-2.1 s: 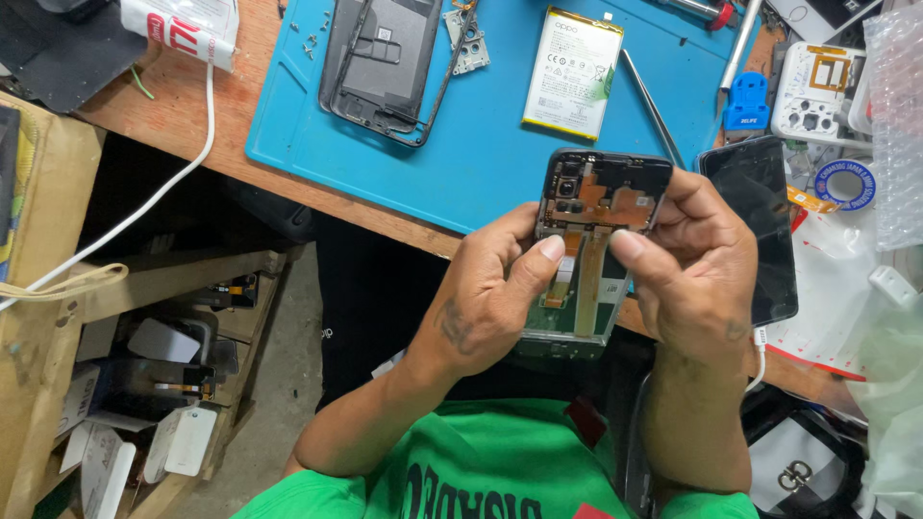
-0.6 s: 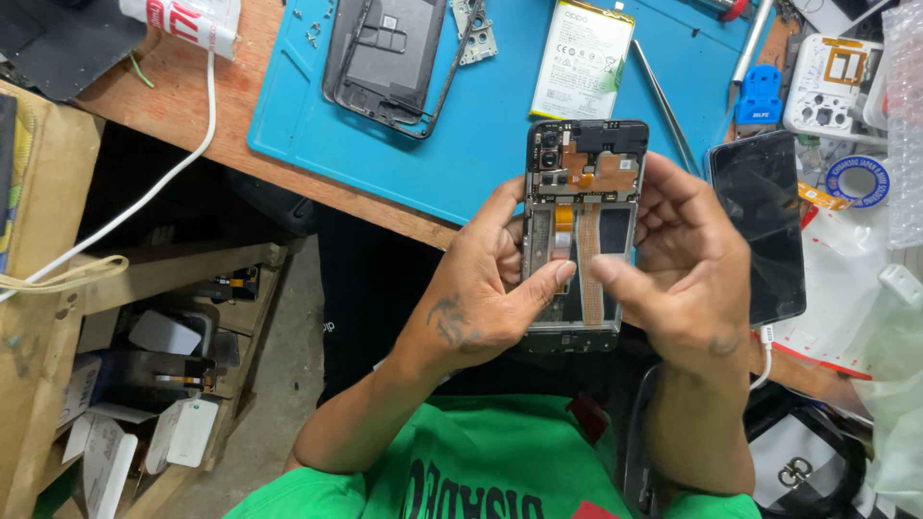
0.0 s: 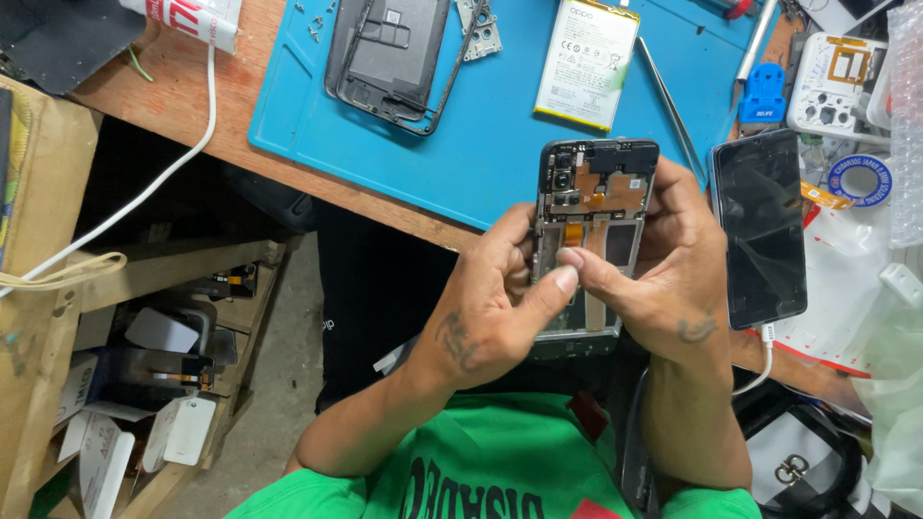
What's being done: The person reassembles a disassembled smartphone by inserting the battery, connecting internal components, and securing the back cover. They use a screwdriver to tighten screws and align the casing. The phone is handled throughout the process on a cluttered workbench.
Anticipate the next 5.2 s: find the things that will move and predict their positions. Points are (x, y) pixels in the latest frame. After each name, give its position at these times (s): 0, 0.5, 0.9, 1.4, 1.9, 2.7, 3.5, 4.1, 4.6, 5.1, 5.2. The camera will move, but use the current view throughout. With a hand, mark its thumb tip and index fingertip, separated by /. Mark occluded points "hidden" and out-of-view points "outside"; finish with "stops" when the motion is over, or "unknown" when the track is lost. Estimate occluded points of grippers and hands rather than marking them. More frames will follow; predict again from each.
smartphone body with screen: (588, 242) (597, 250) (591, 256) (480, 222) (454, 213) (504, 203) (518, 209) (539, 218) (563, 236) stops
white OPPO battery with yellow edges: (587, 65) (587, 65) (587, 65) (587, 65) (589, 81) (526, 249) (518, 253) (530, 262) (541, 279) stops
left hand: (568, 276)/(575, 230) (571, 286)/(584, 243) (567, 271)/(577, 247) (464, 221)/(477, 205) (438, 209)/(451, 206) (486, 224)/(503, 196) (521, 239)/(508, 198) (530, 248)/(522, 228) (540, 277)/(539, 245) (536, 284)/(538, 242) (536, 285)/(541, 241)
right hand: (565, 253)/(617, 159) (579, 258)/(589, 202) (572, 257)/(575, 215) (620, 124)/(658, 105) (644, 84)/(666, 95) (591, 239)/(618, 205) (567, 246)/(590, 230) (566, 275)/(606, 221) (587, 252)/(584, 211) (591, 253)/(602, 237) (589, 253)/(597, 236)

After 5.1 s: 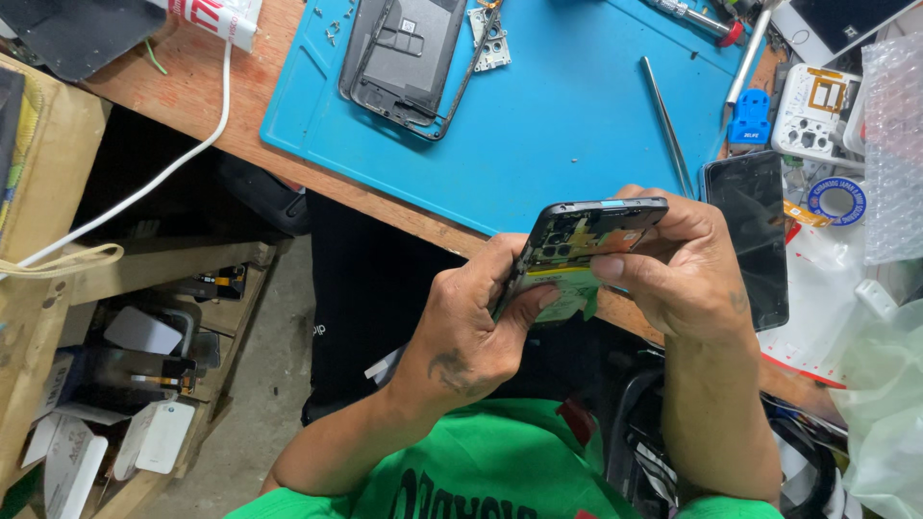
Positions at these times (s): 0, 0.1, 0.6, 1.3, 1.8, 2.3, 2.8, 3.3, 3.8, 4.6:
smartphone body with screen: (580, 254) (579, 254) (572, 256) (552, 250) (543, 240) (534, 234) (536, 232) (568, 208) (555, 205) (565, 214)
white OPPO battery with yellow edges: (562, 291) (562, 292) (557, 295) (551, 289) (545, 275) (540, 269) (541, 267) (565, 241) (555, 237) (562, 247)
left hand: (553, 293)/(558, 253) (554, 294)/(561, 252) (558, 291)/(558, 260) (548, 263)/(551, 227) (538, 246)/(539, 221) (511, 225)/(535, 214) (508, 222)/(535, 213) (528, 258)/(546, 224) (526, 272)/(532, 225) (534, 280)/(545, 235)
right hand: (605, 266)/(616, 252) (602, 266)/(611, 250) (594, 266)/(599, 239) (620, 244)/(600, 224) (584, 273)/(589, 261) (586, 269)/(580, 248) (589, 281)/(581, 247) (611, 263)/(602, 222) (595, 276)/(593, 215) (596, 247)/(596, 225)

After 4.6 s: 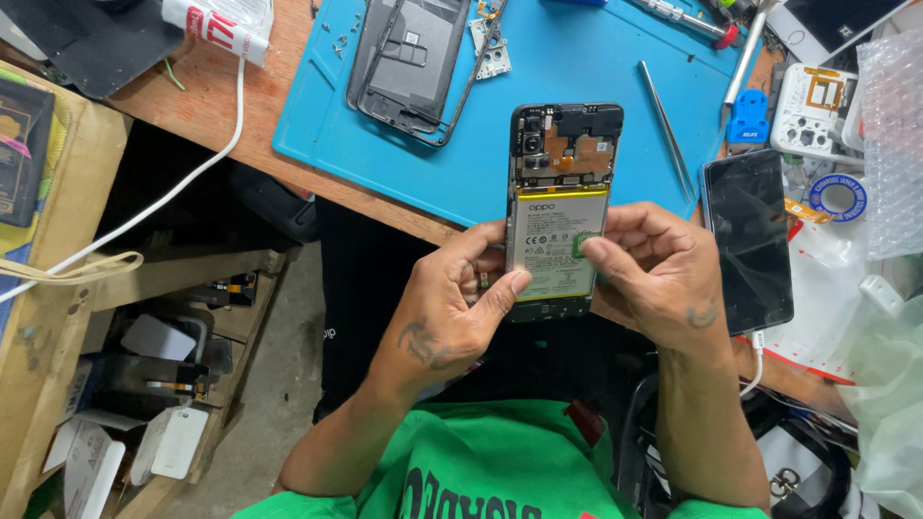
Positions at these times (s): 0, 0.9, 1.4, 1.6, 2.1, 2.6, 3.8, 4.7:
smartphone body with screen: (560, 212) (600, 192) (580, 176) (582, 169) (593, 165) (604, 159) (593, 149) (588, 152)
white OPPO battery with yellow edges: (557, 244) (602, 224) (589, 204) (591, 196) (602, 193) (612, 187) (603, 174) (597, 173)
black plastic phone midframe: (427, 56) (427, 56) (427, 56) (427, 56) outside outside (553, 3) (569, 115)
left hand: (529, 275)/(540, 232) (492, 215)/(491, 174) (440, 78)/outside (486, 91)/outside (470, 75)/outside (466, 61)/outside (571, 149)/(441, 43) (608, 190)/(498, 99)
right hand: (592, 244)/(592, 223) (633, 220)/(633, 190) (617, 187)/(616, 166) (621, 178)/(617, 159) (633, 175)/(630, 156) (643, 174)/(640, 149) (610, 170)/(639, 132) (588, 249)/(594, 238)

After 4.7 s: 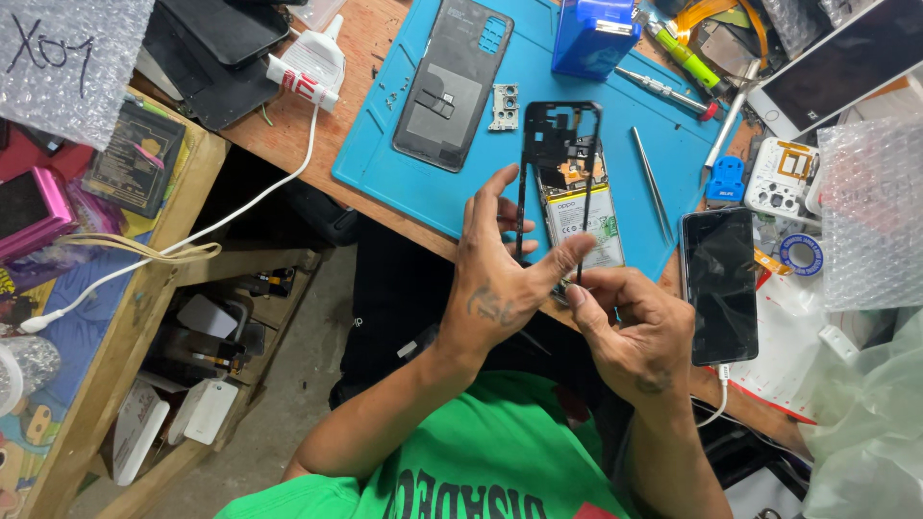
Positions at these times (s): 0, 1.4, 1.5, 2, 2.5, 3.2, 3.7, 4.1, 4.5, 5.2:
smartphone body with screen: (580, 213) (580, 213) (580, 213) (580, 213) (583, 213) (581, 214) (661, 217) (650, 227) (636, 258) (550, 227)
white OPPO battery with yellow edges: (584, 231) (584, 231) (584, 231) (584, 231) (588, 229) (585, 236) (658, 241) (645, 255) (624, 274) hidden
black plastic phone midframe: (558, 199) (549, 226) (547, 225) (482, 199) (431, 204) (421, 212) (442, 225) (463, 229) (473, 237) (510, 227)
left hand: (588, 248)/(513, 171) (476, 110)/(528, 138) (516, 132)/(539, 142) (433, 136)/(449, 141) (354, 163)/(371, 162) (362, 173)/(382, 173) (398, 178)/(417, 181) (419, 178)/(435, 182) (439, 181)/(456, 190) (496, 168)/(519, 202)
right hand: (575, 290)/(581, 281) (620, 289)/(621, 280) (620, 285)/(624, 278) (641, 238)/(661, 220) (566, 260)/(636, 204) (623, 218)/(616, 215) (722, 226)/(673, 199) (706, 252)/(639, 214) (655, 315)/(669, 201) (565, 281)/(583, 172)

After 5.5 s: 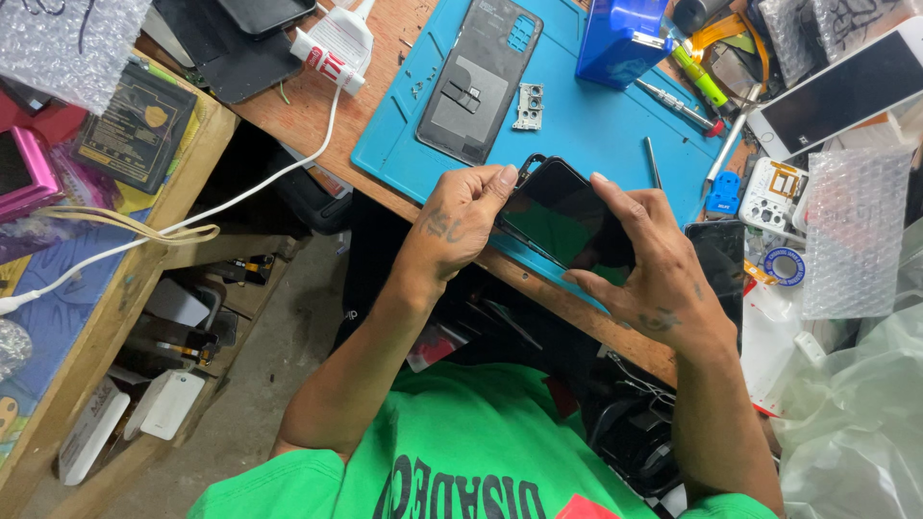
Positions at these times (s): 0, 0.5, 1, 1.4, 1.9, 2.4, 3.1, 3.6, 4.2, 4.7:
smartphone body with screen: (571, 223) (562, 223) (561, 221) (565, 217) (569, 207) (576, 205) (586, 200) (589, 200) (586, 211) (575, 231)
black plastic phone midframe: (552, 219) (556, 223) (558, 221) (566, 217) (569, 207) (576, 205) (584, 199) (587, 197) (585, 207) (575, 226)
left hand: (515, 166)/(532, 206) (511, 168)/(534, 201) (522, 188)/(533, 190) (529, 187)/(539, 183) (532, 176)/(542, 176) (521, 169)/(533, 162) (519, 161)/(527, 157) (519, 173)/(527, 154) (516, 195)/(524, 174) (535, 223)/(550, 204)
right hand: (569, 282)/(596, 176) (569, 281)/(588, 177) (560, 269)/(590, 178) (562, 264)/(587, 175) (565, 258)/(589, 166) (669, 197)/(682, 165) (641, 258)/(627, 243) (641, 253)/(628, 242) (691, 253)/(651, 222) (572, 230)/(580, 191)

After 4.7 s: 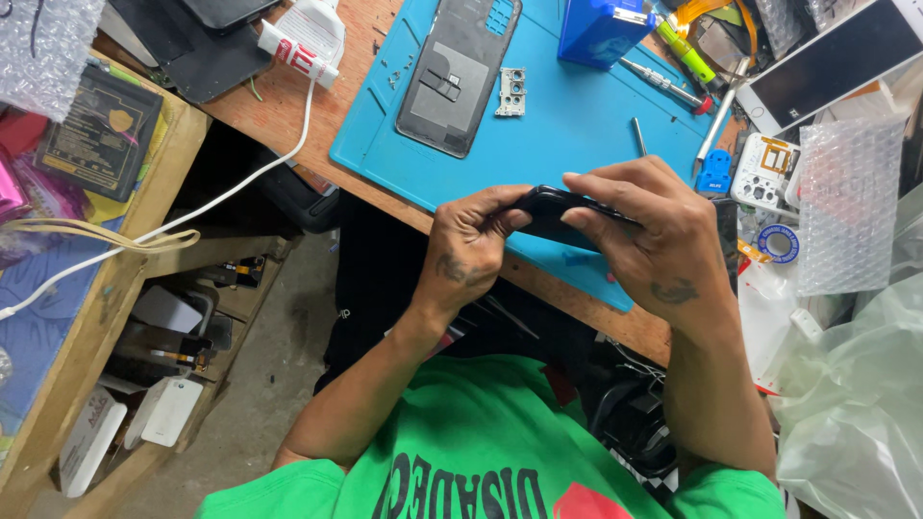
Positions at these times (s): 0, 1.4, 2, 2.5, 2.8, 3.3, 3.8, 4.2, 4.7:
smartphone body with screen: (570, 219) (542, 220) (562, 216) (560, 220) (570, 233) (565, 239) (562, 240) (558, 240) (566, 245)
black plastic phone midframe: (570, 213) (541, 215) (562, 211) (560, 214) (570, 229) (565, 236) (562, 239) (559, 239) (566, 242)
left hand: (528, 212)/(543, 192) (534, 206)/(541, 189) (512, 220)/(536, 196) (521, 225)/(545, 204) (503, 231)/(528, 214) (554, 241)/(559, 211) (538, 236)/(554, 222) (532, 237)/(552, 224) (539, 238)/(553, 224)
right hand: (567, 218)/(573, 177) (545, 211)/(549, 190) (583, 207)/(589, 182) (579, 225)/(589, 188) (599, 242)/(616, 209) (590, 239)/(590, 223) (584, 245)/(585, 229) (567, 249)/(575, 229) (565, 258)/(585, 222)

